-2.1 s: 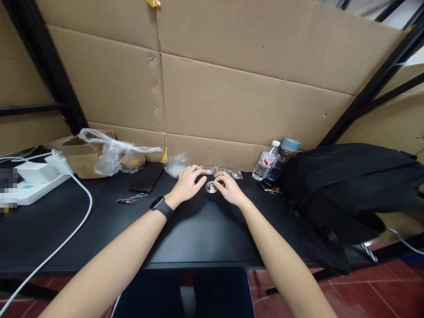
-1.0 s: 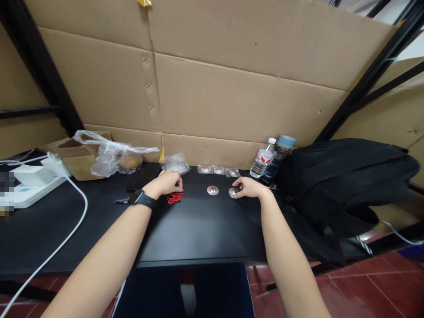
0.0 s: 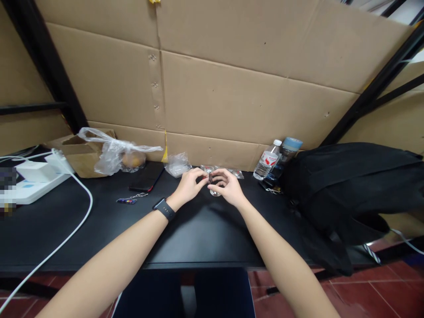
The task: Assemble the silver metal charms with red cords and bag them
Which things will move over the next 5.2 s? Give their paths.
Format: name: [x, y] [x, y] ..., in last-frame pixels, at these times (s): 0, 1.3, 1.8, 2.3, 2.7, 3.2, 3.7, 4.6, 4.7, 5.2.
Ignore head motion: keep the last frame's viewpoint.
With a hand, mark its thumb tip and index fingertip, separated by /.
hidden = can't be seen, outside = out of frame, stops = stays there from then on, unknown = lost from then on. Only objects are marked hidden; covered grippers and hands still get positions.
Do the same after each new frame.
round silver metal charm: [213, 192] [213, 192] [213, 192] [213, 192] [213, 192] [213, 192] [209, 197] [213, 181] [213, 181] [212, 185]
round silver metal charm: [213, 179] [215, 184] [216, 189] [215, 190] [214, 191] [216, 192] [218, 194] [215, 181] [215, 182] [214, 186]
small clear plastic bag: hidden hidden hidden hidden [179, 162] [202, 174] [209, 181] stops
left hand: [208, 179]/[210, 180] [213, 185]/[213, 182] [193, 176]/[196, 173] [180, 174]/[179, 177] [182, 171]/[177, 172] [201, 183]/[205, 185] [213, 199]/[212, 198] [210, 180]/[209, 181] stops
right hand: [209, 188]/[213, 175] [213, 183]/[213, 185] [212, 192]/[212, 186] [214, 193]/[213, 190] [215, 194]/[214, 191] [217, 195]/[214, 193] [222, 193]/[221, 194] [215, 180]/[217, 181] [215, 179]/[218, 181] [213, 184]/[211, 179]

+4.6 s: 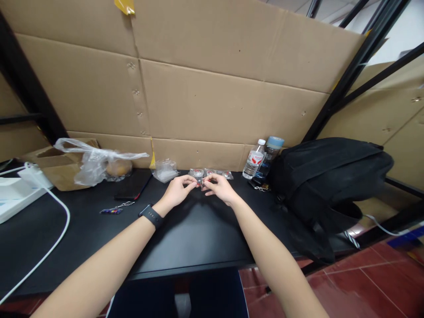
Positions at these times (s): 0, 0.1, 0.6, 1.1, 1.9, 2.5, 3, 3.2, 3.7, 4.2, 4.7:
round silver metal charm: [200, 184] [199, 184] [198, 187] [206, 186] [209, 192] [208, 192] [207, 194] [204, 192] [201, 187] [202, 190] [202, 186]
round silver metal charm: [203, 184] [203, 184] [202, 188] [209, 186] [213, 192] [211, 192] [210, 194] [206, 192] hidden hidden hidden
small clear plastic bag: [197, 184] [197, 184] [197, 184] [197, 184] [196, 186] [197, 187] [198, 188] [198, 187] [201, 190] [204, 195] [202, 185]
short red cord: hidden hidden hidden [201, 187] [211, 190] [209, 191] [207, 192] [207, 190] hidden hidden hidden
left hand: [197, 183]/[197, 184] [198, 183]/[198, 184] [198, 186]/[199, 185] [194, 193]/[196, 185] [197, 204]/[207, 199] [192, 202]/[206, 201] [192, 202]/[206, 202] [193, 202]/[207, 203] [193, 205]/[206, 205] [197, 196]/[198, 193] [193, 186]/[193, 190]
right hand: [202, 182]/[205, 183] [203, 182]/[206, 183] [200, 186]/[199, 182] [204, 195]/[202, 182] [209, 201]/[211, 194] [208, 202]/[210, 195] [210, 201]/[206, 196] [208, 197]/[205, 193] [204, 188]/[207, 183] [211, 197]/[208, 189] [210, 188]/[209, 185]

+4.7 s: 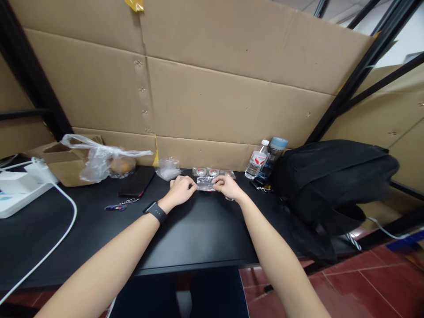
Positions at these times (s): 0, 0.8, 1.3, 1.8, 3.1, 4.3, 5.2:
round silver metal charm: [205, 185] [201, 187] [203, 187] [214, 182] [217, 178] stops
small clear plastic bag: [205, 184] [201, 187] [203, 188] [213, 182] [217, 178] stops
short red cord: hidden hidden hidden hidden [168, 197] [195, 190] [192, 184]
left hand: [197, 185]/[196, 189] [195, 186]/[198, 188] [195, 185]/[196, 187] [187, 184]/[191, 184] [165, 197]/[169, 198] [195, 193]/[195, 191] [194, 183]/[193, 185]
right hand: [213, 187]/[212, 184] [208, 186]/[205, 188] [205, 185]/[206, 182] [219, 183]/[218, 178] [229, 201]/[225, 192] [231, 196]/[227, 189] [232, 199]/[227, 189]

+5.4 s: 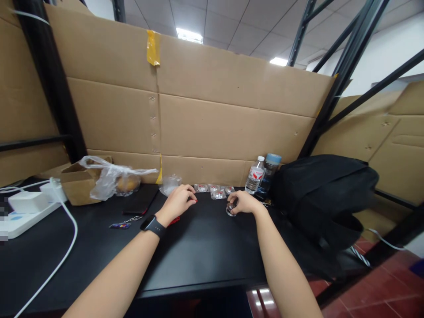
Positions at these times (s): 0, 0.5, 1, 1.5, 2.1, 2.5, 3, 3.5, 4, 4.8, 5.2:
round silver metal charm: [231, 207] [211, 193] [206, 194] [205, 195] [207, 199] [200, 204] [206, 210] stops
round silver metal charm: hidden hidden hidden hidden hidden hidden hidden [231, 209] [229, 201] [206, 193] [205, 194]
short red cord: [195, 201] [201, 195] [202, 194] [203, 195] [205, 202] [206, 201] hidden hidden hidden hidden hidden
short red cord: hidden hidden hidden hidden hidden hidden hidden [174, 214] [185, 201] [202, 192] [203, 193]
left hand: [196, 200]/[196, 202] [202, 197]/[202, 198] [202, 196]/[203, 197] [201, 197]/[202, 198] [203, 203]/[206, 199] [205, 210]/[205, 201] [178, 212]/[178, 213] [171, 215]/[172, 215] [183, 202]/[184, 204] [202, 195]/[204, 195] [202, 194]/[203, 194]
right hand: [234, 213]/[229, 204] [207, 203]/[209, 190] [203, 205]/[207, 194] [205, 199]/[205, 199] [207, 202]/[208, 204] [210, 201]/[209, 203] [216, 202]/[214, 200] [233, 217]/[228, 205] [227, 209]/[224, 198] [203, 202]/[205, 189] [203, 202]/[206, 193]

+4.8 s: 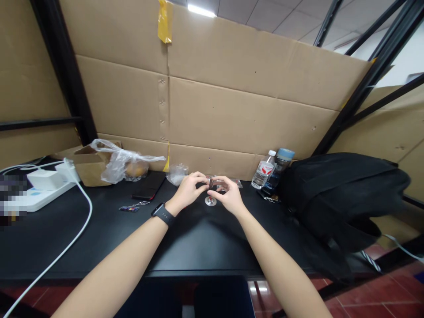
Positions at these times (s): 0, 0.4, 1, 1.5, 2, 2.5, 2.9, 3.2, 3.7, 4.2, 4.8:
round silver metal charm: [211, 201] [211, 201] [211, 201] [211, 201] [210, 202] [210, 189] [211, 195] [220, 188] [223, 188] [224, 186] [227, 189]
round silver metal charm: [213, 185] [212, 185] [212, 183] [210, 192] [205, 193] [208, 188] [208, 194] [218, 188] [222, 188] [223, 186] [225, 189]
small clear plastic bag: hidden hidden hidden hidden hidden hidden hidden hidden hidden [178, 172] [214, 192]
short red cord: [209, 183] [210, 184] [211, 185] [210, 193] hidden hidden hidden [210, 188] [213, 187] hidden hidden
left hand: [209, 186]/[211, 186] [209, 185]/[210, 185] [210, 187]/[211, 187] [211, 196]/[210, 196] [203, 192]/[203, 194] [208, 191]/[208, 191] [207, 194]/[208, 194] [187, 179]/[188, 180] [179, 181]/[182, 180] [176, 176]/[177, 177] [207, 202]/[210, 204]
right hand: [209, 193]/[213, 180] [209, 193]/[213, 184] [213, 186]/[212, 189] [211, 191]/[211, 195] [213, 199]/[210, 200] [210, 189]/[211, 190] [209, 193]/[207, 187] [212, 192]/[212, 184] [215, 191]/[214, 182] [216, 191]/[217, 180] [222, 195]/[220, 184]

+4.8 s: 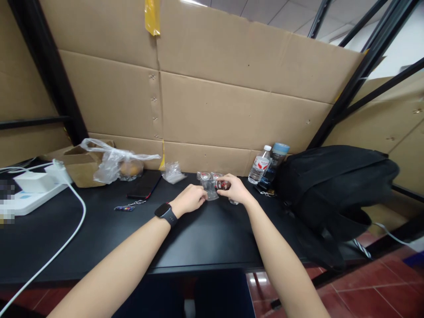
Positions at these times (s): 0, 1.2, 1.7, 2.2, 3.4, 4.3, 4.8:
round silver metal charm: [223, 185] [209, 194] [208, 190] [207, 186] [205, 192] [208, 183] [208, 183]
round silver metal charm: [221, 185] [210, 194] hidden hidden hidden hidden hidden
small clear plastic bag: [210, 188] [204, 191] [208, 197] [207, 186] [205, 192] [207, 183] [207, 183]
short red cord: hidden hidden hidden hidden hidden [180, 203] [190, 192]
left hand: [204, 198]/[207, 201] [201, 206]/[214, 206] [197, 201]/[207, 194] [199, 188]/[201, 189] [199, 190]/[201, 189] [181, 203]/[177, 202] [190, 192]/[190, 195]
right hand: [218, 192]/[216, 180] [213, 197]/[212, 194] [211, 190]/[213, 188] [213, 189]/[213, 191] [208, 190]/[210, 189] [226, 197]/[225, 187] [235, 204]/[232, 195]

